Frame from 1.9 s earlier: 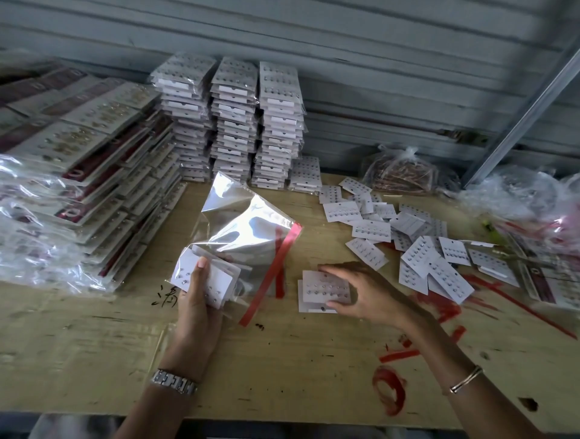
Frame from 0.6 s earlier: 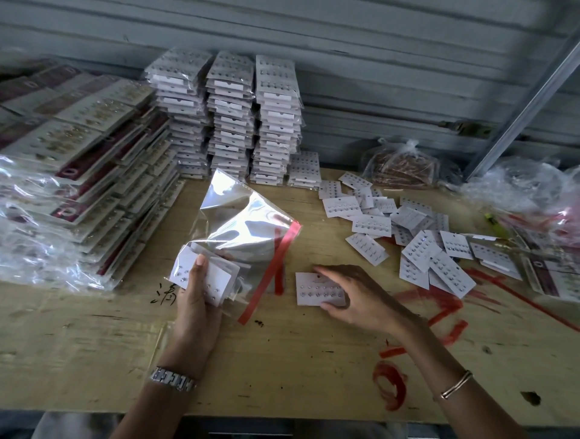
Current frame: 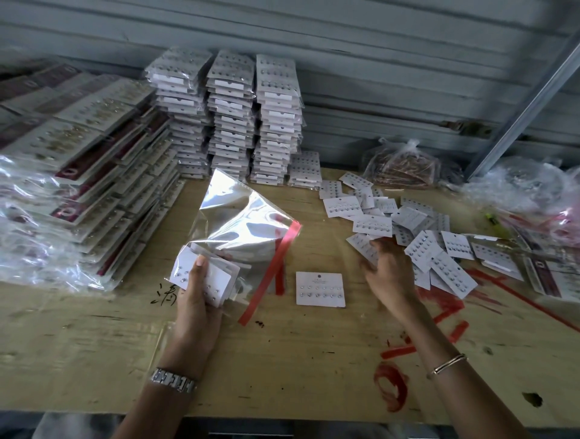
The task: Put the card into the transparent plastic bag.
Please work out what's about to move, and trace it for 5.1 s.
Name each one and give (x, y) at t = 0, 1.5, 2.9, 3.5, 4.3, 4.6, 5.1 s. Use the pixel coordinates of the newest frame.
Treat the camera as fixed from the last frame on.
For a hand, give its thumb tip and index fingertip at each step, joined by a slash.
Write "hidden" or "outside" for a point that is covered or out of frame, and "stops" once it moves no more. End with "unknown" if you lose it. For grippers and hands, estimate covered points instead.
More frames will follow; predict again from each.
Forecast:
white earring card: (366, 248) (329, 268) (321, 288) (321, 288) hidden hidden hidden
white earring card: (372, 225) (372, 225) (368, 225) (370, 228) (323, 283) (322, 285) hidden
right hand: (360, 260)/(372, 243) (325, 287)/(327, 235) (366, 235)/(367, 210) (368, 243)/(371, 218) (319, 303)/(316, 255) (318, 304)/(315, 258) (321, 286)/(318, 263)

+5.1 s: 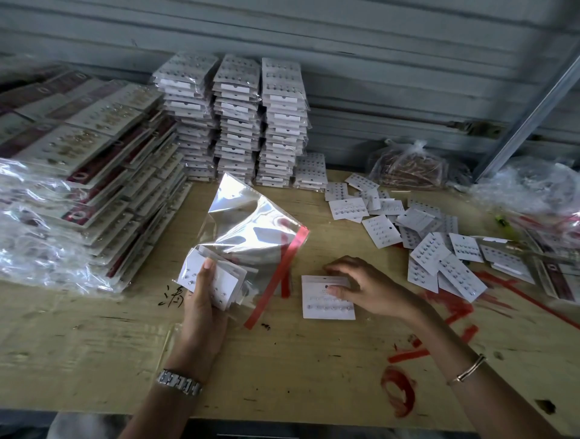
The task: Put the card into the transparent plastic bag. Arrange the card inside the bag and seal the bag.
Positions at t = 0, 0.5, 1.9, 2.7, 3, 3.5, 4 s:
transparent plastic bag with red strip and earring cards: (243, 251) (243, 250) (244, 251) (242, 250) (245, 249) (259, 250) (269, 255)
stack of white earring cards: (327, 298) (328, 303) (329, 279) (349, 288) (348, 288) (304, 306) (314, 278)
left hand: (211, 259)/(229, 251) (210, 258)/(228, 250) (210, 258)/(228, 250) (209, 258)/(224, 247) (212, 256)/(230, 247) (231, 257)/(247, 258) (246, 257)/(263, 258)
right hand: (327, 288)/(324, 265) (327, 297)/(324, 279) (327, 287)/(327, 265) (348, 291)/(352, 277) (347, 288)/(350, 276) (300, 307)/(300, 294) (310, 271)/(319, 281)

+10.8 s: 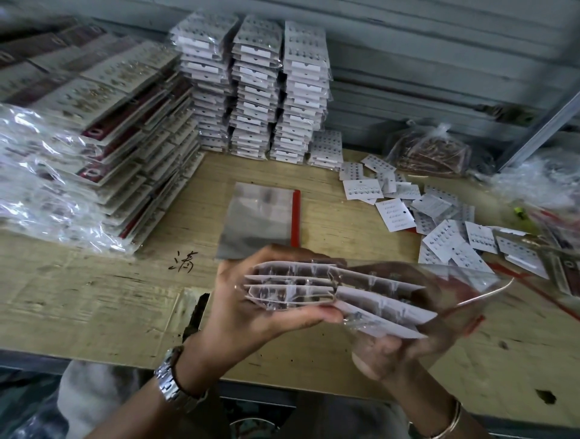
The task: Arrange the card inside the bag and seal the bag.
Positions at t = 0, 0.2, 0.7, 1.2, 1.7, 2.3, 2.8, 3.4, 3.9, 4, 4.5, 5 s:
stack of white earring cards: hidden hidden hidden (327, 266) (310, 250) (309, 248) (309, 246) (304, 248) (312, 249) (312, 249) (311, 255) (308, 251)

